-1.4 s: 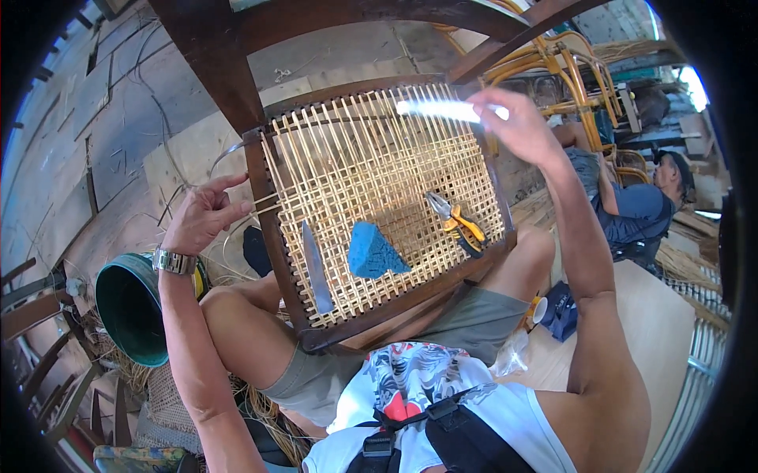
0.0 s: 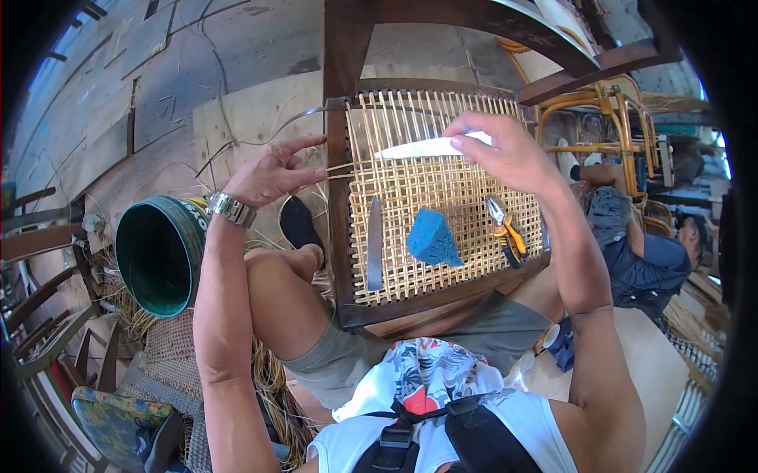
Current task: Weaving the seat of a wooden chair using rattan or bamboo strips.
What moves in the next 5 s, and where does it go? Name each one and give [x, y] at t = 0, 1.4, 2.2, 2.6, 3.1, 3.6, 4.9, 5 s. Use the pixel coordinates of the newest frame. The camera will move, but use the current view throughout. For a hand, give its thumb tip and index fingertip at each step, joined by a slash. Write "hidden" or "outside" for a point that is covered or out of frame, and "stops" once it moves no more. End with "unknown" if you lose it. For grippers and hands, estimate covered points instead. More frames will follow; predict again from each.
pointed steel knife: [434, 147] [520, 174] [504, 187] [493, 189] [529, 185] [518, 186] [524, 187] [527, 185]
long rattan strip: [328, 173] [362, 181] [360, 183] [369, 181] [378, 182] [378, 180] [330, 174] [333, 174]
left hand: [322, 176]/[319, 142] [315, 168]/[311, 161] [307, 168]/[303, 164] [308, 168]/[304, 164] [306, 167]/[301, 166] [304, 170]/[297, 166] [271, 167]/[261, 166] [269, 161]/[260, 163]
right hand: [463, 132]/[453, 133] [539, 191]/[536, 182] [526, 202]/[523, 196] [514, 207]/[510, 200] [546, 202]/[544, 195] [538, 208]/[536, 199] [543, 203]/[541, 198] [546, 201]/[543, 195]

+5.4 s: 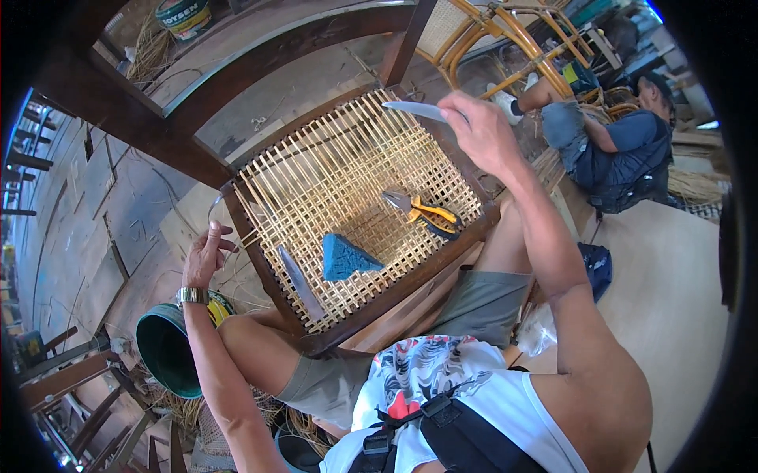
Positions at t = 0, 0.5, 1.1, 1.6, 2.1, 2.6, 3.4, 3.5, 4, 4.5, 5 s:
pointed steel knife: [424, 110] [420, 108] [396, 101] [367, 120] [324, 135] [337, 132] [387, 233] stops
long rattan strip: [240, 244] [243, 242] [248, 239] [251, 238] [248, 238] [250, 238] [215, 266] [210, 272] [223, 260] stops
long thin metal weaving rod: [307, 150] [307, 150] [307, 150] [307, 150] [307, 150] [307, 150] [307, 150] [307, 150] [307, 150] [320, 141] [314, 144]
left hand: [214, 222]/[226, 233] [241, 235]/[241, 233] [246, 236]/[243, 237] [247, 238]/[245, 235] [245, 240]/[245, 239] [242, 244]/[242, 243] [210, 267]/[205, 273] [201, 268]/[196, 270] [203, 207]/[205, 216] [216, 218]/[213, 227] [177, 250]/[161, 246]
right hand: [446, 112]/[444, 107] [438, 97]/[437, 95] [418, 103]/[417, 99] [383, 113]/[385, 112] [342, 126]/[342, 125] [368, 124]/[365, 117] [416, 195]/[412, 177] [410, 170]/[408, 155] [410, 95]/[411, 88] [420, 90]/[428, 90] [443, 85]/[448, 74]

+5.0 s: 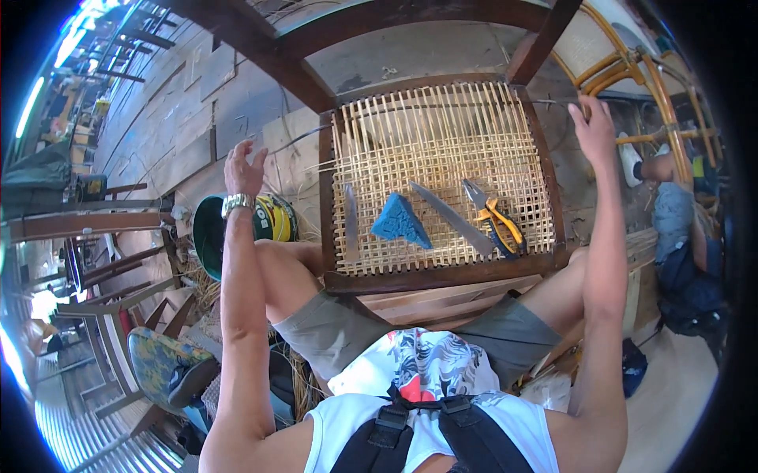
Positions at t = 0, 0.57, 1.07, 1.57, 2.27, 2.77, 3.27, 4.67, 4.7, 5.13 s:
long rattan strip: [302, 177] [311, 166] [204, 169] [285, 110] [415, 32] [542, 110] [473, 156] [444, 219] stops
left hand: [265, 150]/[252, 141] [325, 174]/[319, 167] [117, 190]/[118, 190] unknown
right hand: [572, 105]/[582, 97] [475, 174]/[478, 171] [476, 143]/[477, 130] unknown

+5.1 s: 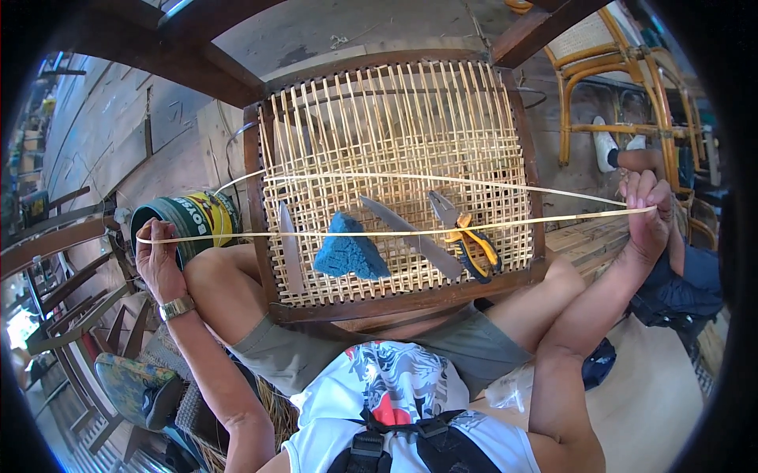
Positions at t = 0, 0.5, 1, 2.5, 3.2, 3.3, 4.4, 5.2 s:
long rattan strip: [397, 234] [390, 230] [389, 230] [392, 224] [415, 153] [399, 242] [505, 167] [489, 219]
left hand: [154, 224]/[153, 220] [155, 224]/[153, 219] [155, 224]/[154, 219] [155, 222]/[155, 218] [218, 194]/[216, 189] [241, 188]/[239, 182] [254, 174]/[250, 170] [259, 182]/[247, 167]
right hand: [651, 214]/[649, 207] [650, 211]/[647, 203] [649, 207]/[645, 201] [638, 196]/[635, 194] [677, 186]/[672, 171] [678, 178]/[670, 161] [664, 167]/[654, 154] [666, 175]/[656, 160]

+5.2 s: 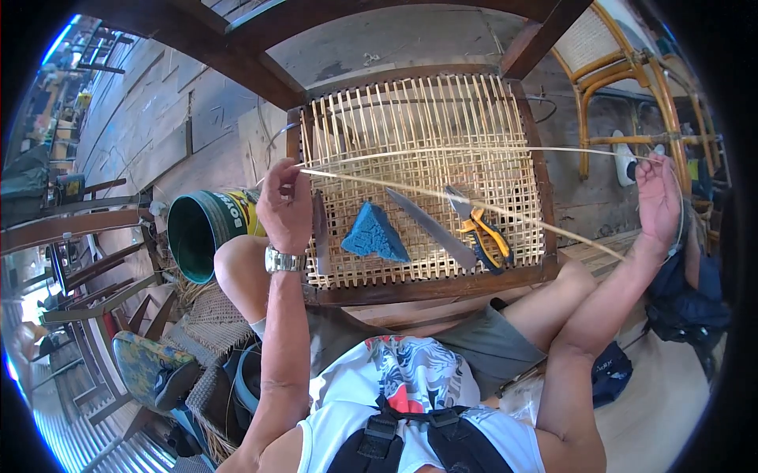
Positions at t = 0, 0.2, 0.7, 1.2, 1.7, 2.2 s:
long rattan strip: [497, 209] [496, 202] [486, 207] [468, 210] [473, 189] [465, 147]
left hand: [298, 176]/[289, 161] [293, 176]/[286, 167] [295, 176]/[289, 165] [286, 180]/[301, 182] [312, 174]/[325, 174] [281, 188]/[285, 179]
right hand: [669, 169]/[658, 155] [669, 171]/[658, 156] [671, 178]/[664, 166] [681, 192]/[674, 184] [673, 169]/[666, 158] [649, 151]/[643, 140]

